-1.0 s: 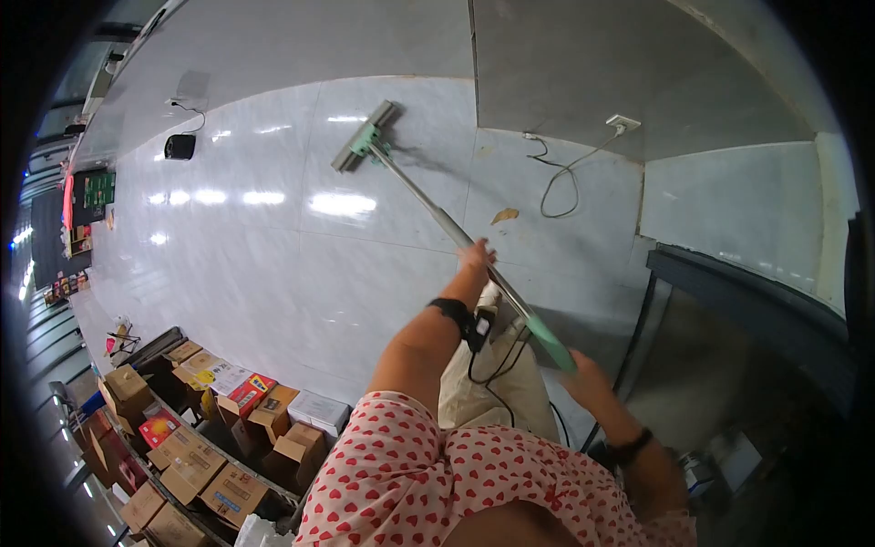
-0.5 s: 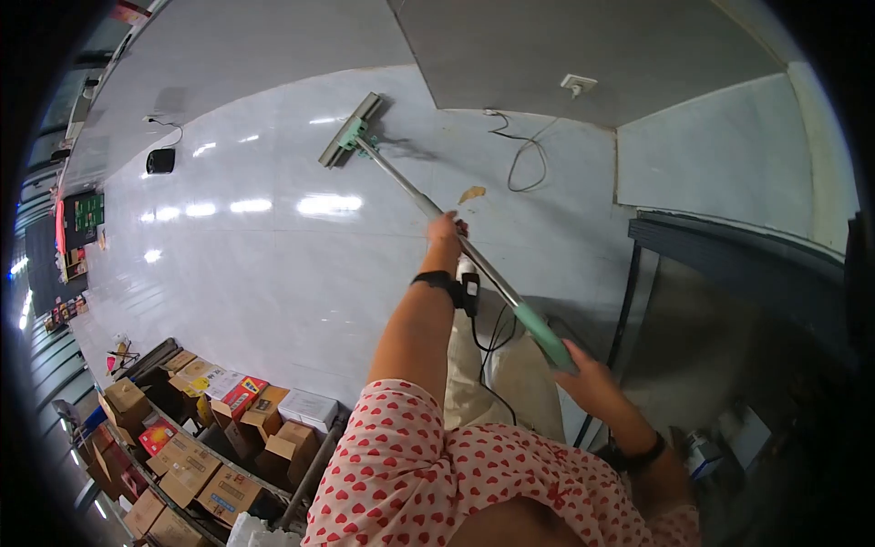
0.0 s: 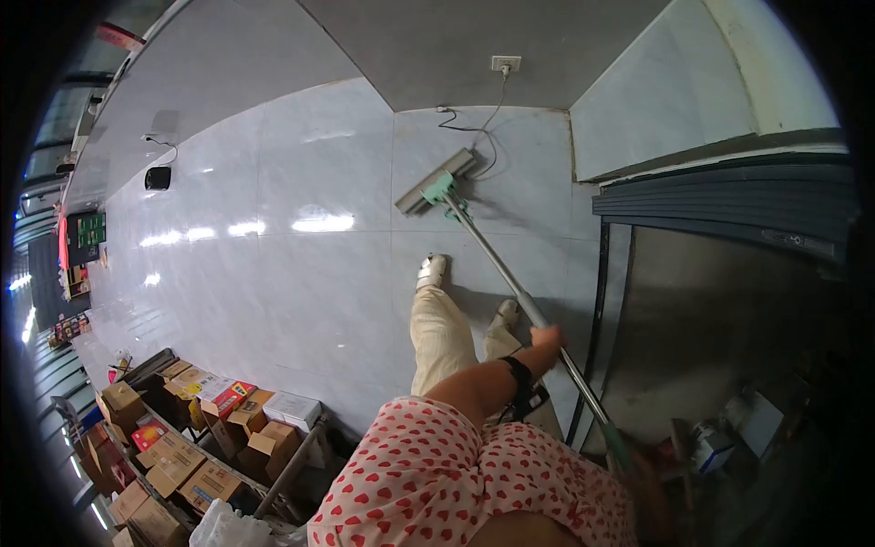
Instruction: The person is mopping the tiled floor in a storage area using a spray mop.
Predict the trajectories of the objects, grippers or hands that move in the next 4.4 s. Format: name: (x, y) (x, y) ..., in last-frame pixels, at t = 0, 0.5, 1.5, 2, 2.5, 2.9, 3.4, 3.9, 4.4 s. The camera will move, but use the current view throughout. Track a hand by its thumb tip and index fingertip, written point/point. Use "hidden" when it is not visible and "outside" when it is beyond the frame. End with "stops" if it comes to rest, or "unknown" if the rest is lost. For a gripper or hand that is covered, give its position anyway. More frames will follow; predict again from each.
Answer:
green and silver sponge mop: (521, 295) (470, 233) (504, 234) (357, 174) (471, 265) (618, 357) (581, 332) (484, 266) (609, 356)
left hand: (558, 328)/(549, 334) (506, 255)/(504, 260) (546, 269)/(536, 276) (381, 189)/(382, 195) (502, 276)/(503, 279) (639, 373)/(628, 376) (598, 344)/(594, 350) (482, 267)/(480, 270) (603, 342)/(601, 345)
right hand: (619, 478)/(626, 453) (608, 398)/(610, 366) (650, 422)/(653, 387) (475, 276)/(476, 254) (635, 391)/(633, 361) (706, 496)/(713, 475) (688, 464)/(691, 446) (613, 395)/(610, 370) (708, 456)/(711, 439)

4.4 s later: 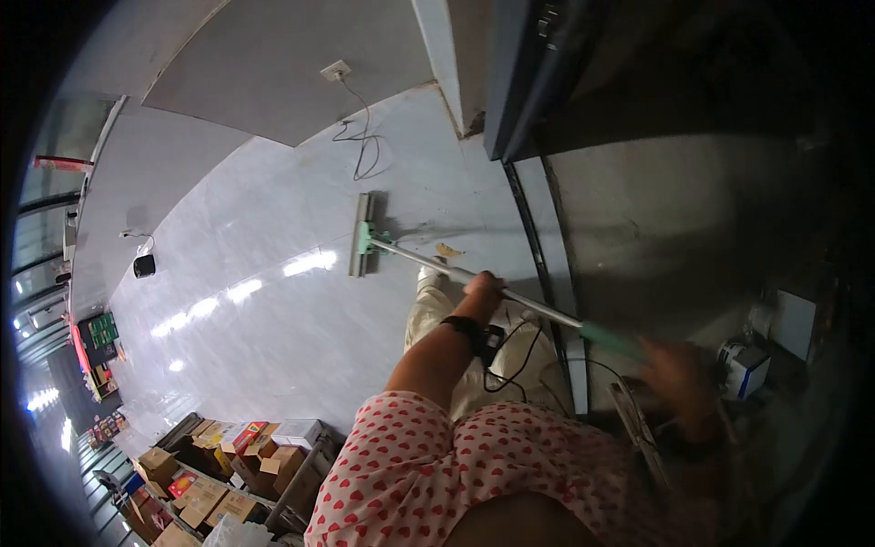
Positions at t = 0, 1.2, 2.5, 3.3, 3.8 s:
green and silver sponge mop: (458, 275) (741, 376) (816, 232) (832, 203) (833, 192)
left hand: (489, 271)/(492, 276) (724, 360)/(724, 360) (817, 225)/(816, 224) (837, 203)/(837, 204) unknown
right hand: (648, 370)/(645, 343) (750, 476)/(756, 472) (818, 300)/(818, 300) (831, 241)/(831, 245) (829, 231)/(829, 234)

